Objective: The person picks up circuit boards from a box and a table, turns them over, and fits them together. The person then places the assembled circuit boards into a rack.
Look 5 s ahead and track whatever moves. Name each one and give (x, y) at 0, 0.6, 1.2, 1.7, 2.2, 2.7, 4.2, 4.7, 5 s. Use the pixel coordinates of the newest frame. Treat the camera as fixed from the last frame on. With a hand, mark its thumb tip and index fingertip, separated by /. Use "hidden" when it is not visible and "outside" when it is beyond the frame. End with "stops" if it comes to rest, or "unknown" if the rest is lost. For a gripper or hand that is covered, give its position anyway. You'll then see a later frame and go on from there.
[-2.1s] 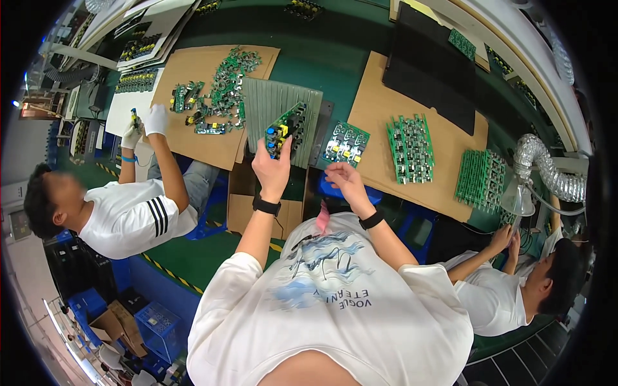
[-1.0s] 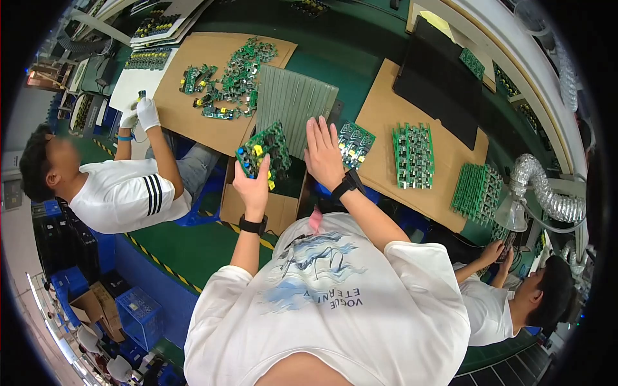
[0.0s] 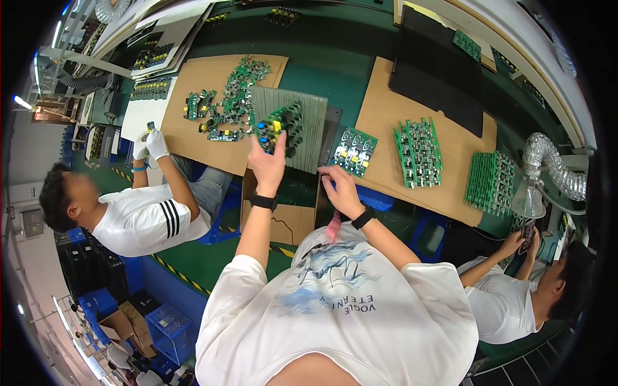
green circuit board panel with yellow parts: (281, 128) (286, 124) (278, 121) (274, 123) (268, 185) (283, 207) (263, 113) (254, 162) (281, 181)
left hand: (282, 135)/(265, 130) (291, 133)/(273, 132) (276, 125)/(262, 120) (266, 116)/(260, 114) (255, 194)/(253, 186) (297, 214)/(284, 195) (261, 113)/(256, 108) (246, 167)/(246, 160) (284, 203)/(268, 189)
right hand: (327, 178)/(322, 171) (334, 182)/(332, 176) (348, 188)/(346, 181) (344, 193)/(342, 188) (286, 180)/(286, 175) (286, 205)/(275, 189) (348, 188)/(349, 178) (326, 188)/(324, 182) (309, 152)/(297, 150)

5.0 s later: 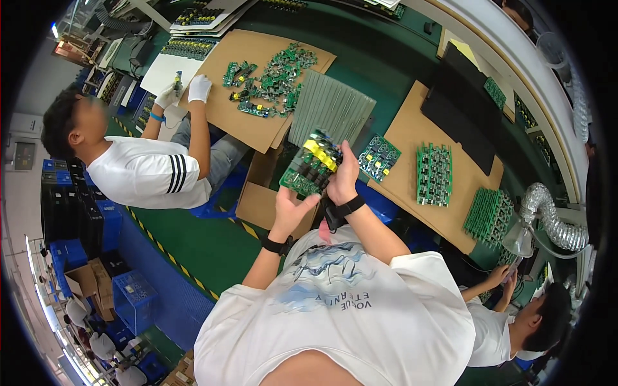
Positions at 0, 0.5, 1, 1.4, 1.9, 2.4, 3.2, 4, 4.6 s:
green circuit board panel with yellow parts: (312, 164) (333, 182) (338, 179) (335, 186) (333, 192) (340, 193) (343, 195) (330, 190) (343, 186)
narrow green circuit board: hidden hidden hidden hidden (372, 189) (385, 185) (415, 174) stops
narrow green circuit board: hidden hidden hidden hidden hidden hidden hidden (376, 196) (390, 162)
left hand: (313, 185)/(300, 167) (314, 190)/(314, 174) (343, 186)/(338, 176) (335, 189)/(333, 179) (334, 187)/(335, 179) (341, 186)/(340, 179) (350, 187)/(343, 180) (334, 178)/(333, 172) (354, 183)/(343, 169)
right hand: (344, 145)/(331, 141) (372, 164)/(369, 155) (377, 147)/(366, 166) (372, 153)/(359, 173) (394, 158)/(376, 172) (402, 147)/(412, 147) (377, 161)/(366, 182) (378, 172)/(374, 175) (388, 164)/(400, 148)

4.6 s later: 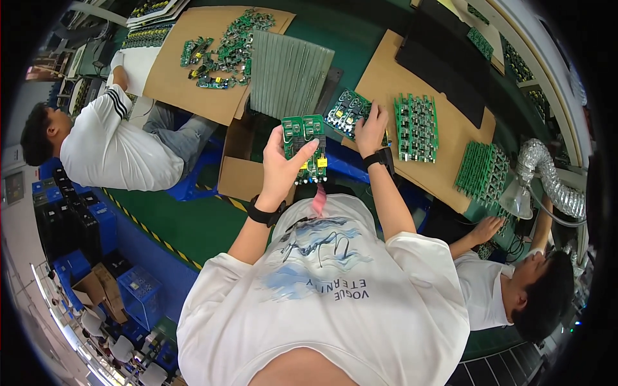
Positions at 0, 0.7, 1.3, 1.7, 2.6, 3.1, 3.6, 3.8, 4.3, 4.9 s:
green circuit board panel with yellow parts: (305, 148) (315, 144) (309, 151) (302, 157) (315, 164) (308, 167) (298, 166) (300, 162) (279, 149) (221, 172)
narrow green circuit board: (387, 126) (387, 126) (387, 126) (387, 126) (387, 126) (380, 115) (378, 110) (382, 116) (354, 136) (248, 164)
narrow green circuit board: (365, 118) (380, 123) (380, 123) (380, 123) (380, 123) (374, 117) (374, 111) (377, 122) (332, 137) (248, 166)
narrow green circuit board: hidden hidden hidden (333, 158) (348, 144) (328, 147) (315, 146) (308, 141) (290, 127) (240, 168)
left hand: (316, 143)/(304, 129) (312, 119)/(307, 124) (304, 115)/(311, 126) (297, 116)/(303, 137) (326, 157)/(326, 148) (342, 173)/(333, 153) (335, 168)/(329, 145) (334, 162)/(327, 140) (309, 145)/(305, 141) (241, 162)/(239, 157)
right hand: (364, 120)/(375, 102) (330, 111)/(327, 129) (325, 107)/(317, 132) (347, 111)/(327, 141) (334, 143)/(355, 112) (373, 120)/(386, 107) (375, 122)/(381, 112) (379, 121)/(387, 115) (365, 137)/(342, 119) (248, 185)/(252, 158)

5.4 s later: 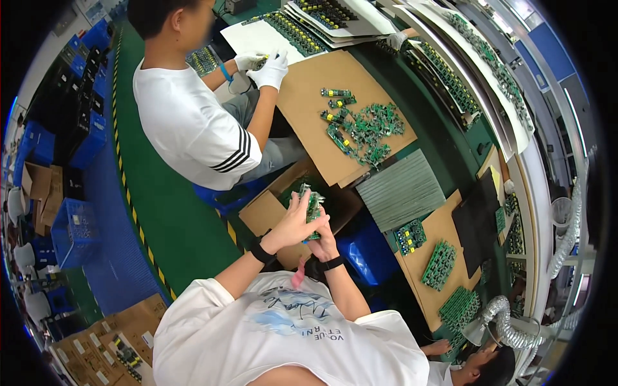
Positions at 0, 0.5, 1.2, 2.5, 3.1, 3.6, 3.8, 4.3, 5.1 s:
green circuit board panel with yellow parts: (311, 207) (308, 118) (311, 78) (357, 100) hidden hidden hidden hidden hidden
narrow green circuit board: (313, 210) (310, 121) (313, 80) hidden hidden hidden hidden hidden hidden
narrow green circuit board: (313, 210) (310, 121) (313, 80) hidden hidden hidden hidden hidden hidden
narrow green circuit board: (311, 207) (311, 122) (314, 81) hidden hidden hidden hidden hidden hidden
three-section green circuit board panel: (409, 236) (409, 236) (409, 236) (402, 233) (394, 183) (397, 177) (385, 166) (378, 159) (385, 234)
left hand: (322, 217)/(308, 192) (252, 182)/(251, 169) (212, 288)/(213, 288) (361, 238)/(360, 233) (403, 181)/(396, 179) (408, 176)/(400, 170) (394, 162)/(388, 158) (388, 151)/(385, 149) (383, 249)/(391, 232)
right hand: (313, 221)/(313, 204) (313, 121)/(311, 118) (312, 82)/(322, 79) (407, 236)/(405, 236) (414, 252)/(411, 246) unknown

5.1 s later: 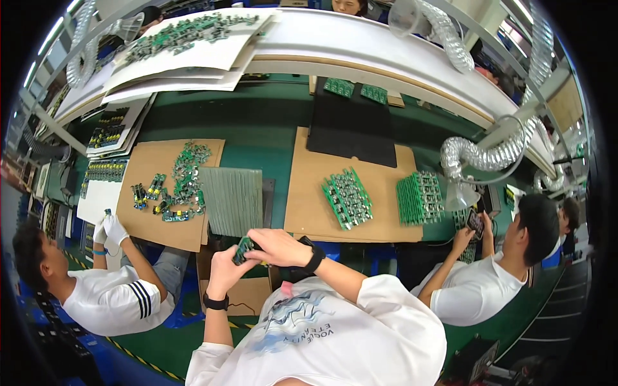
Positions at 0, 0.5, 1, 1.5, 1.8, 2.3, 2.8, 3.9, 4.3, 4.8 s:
three-section green circuit board panel: (243, 250) (210, 216) (217, 192) (211, 181) (209, 186) (257, 223) (277, 234) (279, 243) (269, 247) (272, 244)
narrow green circuit board: hidden hidden hidden hidden hidden hidden hidden hidden (289, 242) (307, 194)
left hand: (252, 263)/(245, 244) (219, 220)/(211, 214) (223, 196)/(211, 192) (211, 180)/(203, 176) (204, 182)/(202, 181) (259, 243)/(248, 228) (279, 242)/(267, 229) (286, 242)/(274, 230) (275, 244)/(271, 231) (265, 232)/(262, 232)
right hand: (250, 254)/(252, 241) (288, 219)/(290, 206) (294, 242)/(294, 235) (296, 249)/(296, 241) (300, 255)/(301, 248) (276, 211)/(268, 212) (284, 218)/(289, 211) (296, 209)/(292, 229) (291, 208)/(284, 233) (301, 196)/(311, 192)

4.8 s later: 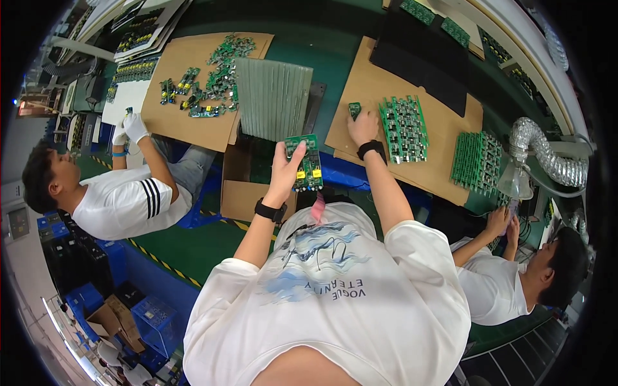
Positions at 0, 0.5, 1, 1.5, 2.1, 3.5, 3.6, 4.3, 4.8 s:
three-section green circuit board panel: (304, 162) (314, 140) (309, 152) (312, 170) (289, 178) (210, 137) (197, 110) (188, 87) (181, 89)
narrow green circuit board: (355, 113) (357, 123) (357, 123) (357, 123) (351, 117) (201, 132) (187, 107) (188, 84) (182, 85)
narrow green circuit board: hidden hidden hidden (322, 171) (292, 180) (213, 136) (197, 109) (188, 87) (181, 89)
left hand: (300, 146)/(296, 146) (309, 132)/(307, 138) (290, 130)/(297, 146) (307, 135)/(311, 153) (284, 164)/(286, 164) (196, 135)/(201, 122) (189, 112)/(188, 103) (180, 88)/(178, 87) (179, 91)/(175, 92)
right hand: (349, 114)/(360, 112) (326, 130)/(323, 141) (322, 137)/(318, 149) (338, 139)/(325, 149) (345, 122)/(365, 111) (261, 134)/(271, 110) (287, 143)/(295, 126) (334, 190)/(339, 183) (332, 198)/(337, 191)

